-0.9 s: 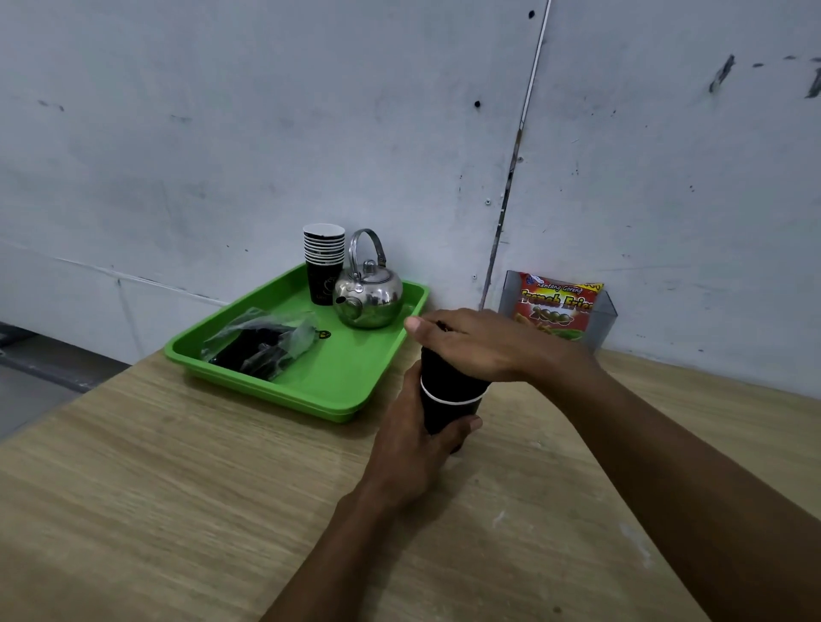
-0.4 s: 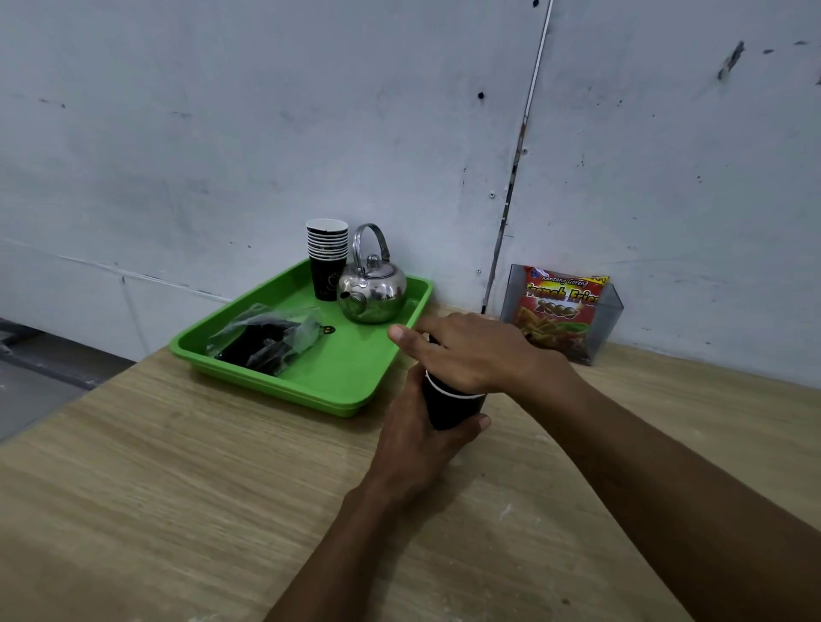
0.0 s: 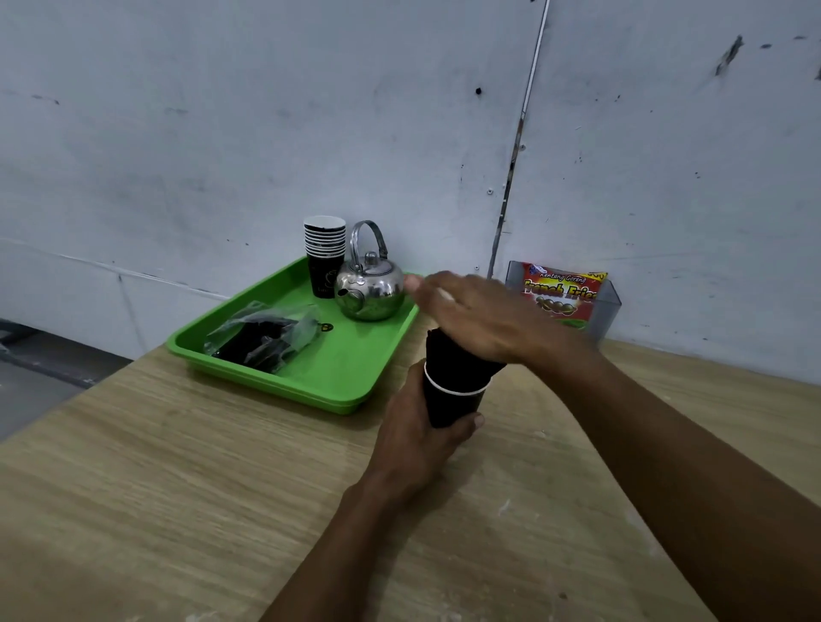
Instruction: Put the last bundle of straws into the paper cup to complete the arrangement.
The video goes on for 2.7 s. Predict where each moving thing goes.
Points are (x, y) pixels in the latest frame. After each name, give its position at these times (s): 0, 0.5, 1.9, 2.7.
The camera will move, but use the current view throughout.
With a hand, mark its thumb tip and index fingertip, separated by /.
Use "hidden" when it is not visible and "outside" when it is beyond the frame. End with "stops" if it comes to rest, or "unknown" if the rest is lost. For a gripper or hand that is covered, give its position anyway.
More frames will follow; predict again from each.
black paper cup filled with black straws: (454, 398) (453, 397) (451, 390) (464, 299)
left hand: (482, 418)/(453, 363) (481, 417)/(449, 365) (472, 422)/(435, 369) (473, 318)/(446, 299)
right hand: (408, 276)/(418, 284) (433, 261)/(424, 295) (536, 304)/(505, 300) (566, 385)/(564, 366)

